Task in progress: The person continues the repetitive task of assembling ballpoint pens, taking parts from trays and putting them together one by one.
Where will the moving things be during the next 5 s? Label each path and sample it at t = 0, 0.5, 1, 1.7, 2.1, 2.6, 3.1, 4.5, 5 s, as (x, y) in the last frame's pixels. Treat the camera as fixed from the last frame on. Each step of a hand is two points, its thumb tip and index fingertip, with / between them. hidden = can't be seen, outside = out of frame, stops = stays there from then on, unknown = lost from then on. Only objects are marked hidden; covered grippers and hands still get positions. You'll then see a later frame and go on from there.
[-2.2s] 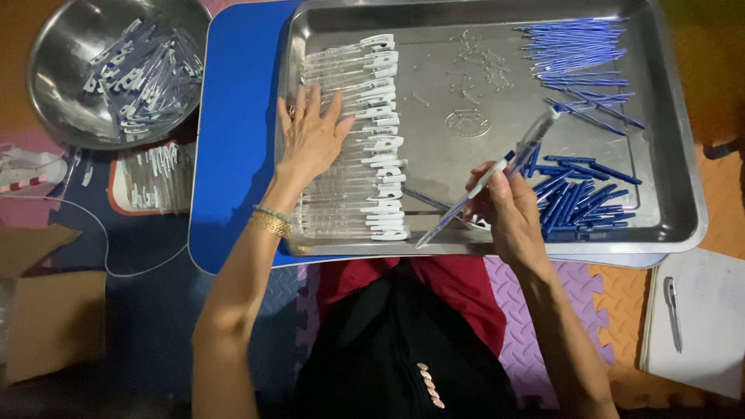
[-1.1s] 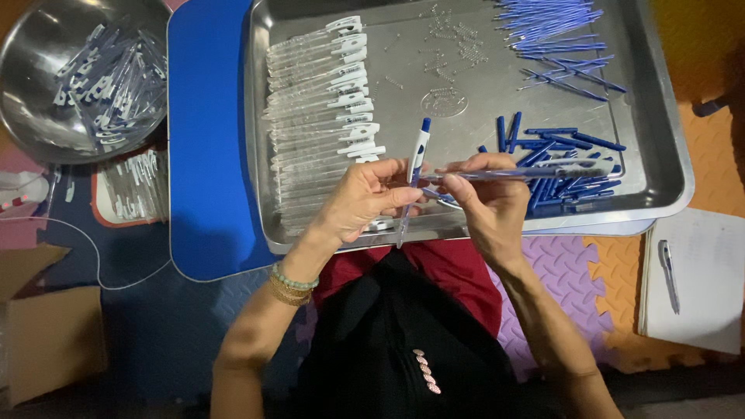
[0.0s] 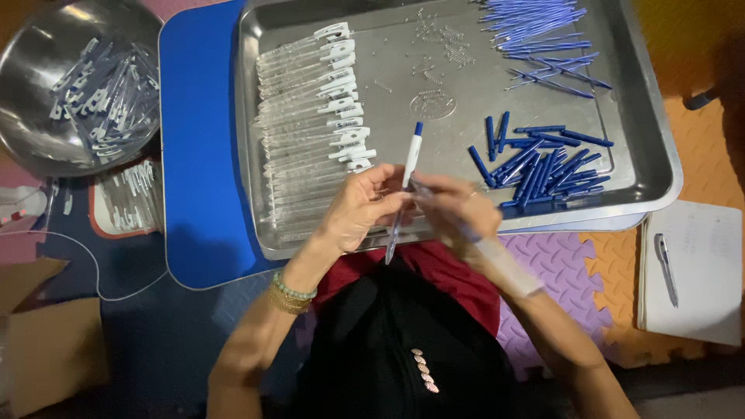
clear pen with white clip: (404, 192) (410, 228) (412, 240) (409, 230) (406, 199) (375, 112) (385, 73) hidden hidden
clear pen with white clip and blue button: (475, 236) (486, 130) (548, 86) (538, 130) (518, 82) (590, 36) (598, 35) (658, 146) (559, 168)
clear pen with white clip: (429, 196) (429, 196) (429, 196) (429, 196) (429, 196) (429, 196) (429, 196) (434, 167) (438, 176)
dark blue pen plunger: hidden (447, 171) (479, 148) hidden hidden hidden hidden hidden hidden
thin blue ink refill: hidden hidden (439, 200) (434, 196) (456, 142) (519, 73) (527, 75) (554, 74) (554, 74)
left hand: (415, 198)/(415, 176) (421, 236)/(436, 188) (424, 244)/(442, 180) (425, 229)/(446, 171) (424, 195)/(443, 145) (401, 115)/(406, 119) (402, 75)/(409, 73) (432, 172)/(440, 151) (441, 188)/(449, 153)
right hand: (434, 208)/(423, 201) (444, 165)/(438, 175) (516, 104)/(498, 119) (512, 154)/(509, 154) (492, 102)/(477, 110) (559, 42)/(549, 51) (566, 43)/(555, 52) (647, 132)/(591, 137) (469, 162)/(488, 155)

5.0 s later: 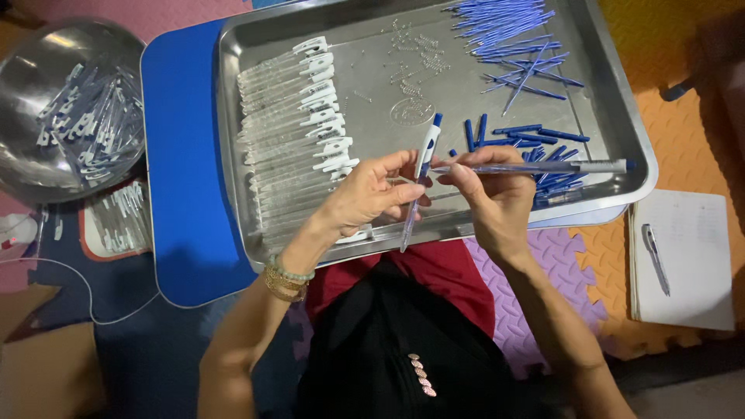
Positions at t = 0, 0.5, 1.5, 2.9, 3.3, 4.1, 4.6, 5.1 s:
clear pen with white clip and blue button: (536, 168) (529, 169) (514, 190) (584, 69) (538, 110) (574, 36) (444, 70) (451, 75)
clear pen with white clip: (420, 182) (420, 184) (401, 196) (392, 242) (391, 236) (379, 189) (371, 105) (325, 80)
thin blue ink refill: hidden hidden hidden (430, 160) (431, 159) (512, 76) hidden hidden
left hand: (425, 193)/(431, 158) (430, 197)/(435, 159) (410, 200)/(417, 171) (402, 241)/(423, 181) (402, 232)/(422, 176) (394, 186)/(410, 141) (376, 92)/(376, 112) (332, 71)/(348, 67)
right hand: (450, 166)/(467, 159) (442, 167)/(457, 162) (446, 169)/(452, 178) (543, 81)/(533, 97) (506, 132)/(503, 125) (553, 34)/(544, 40) (432, 70)/(410, 87) (424, 84)/(423, 87)

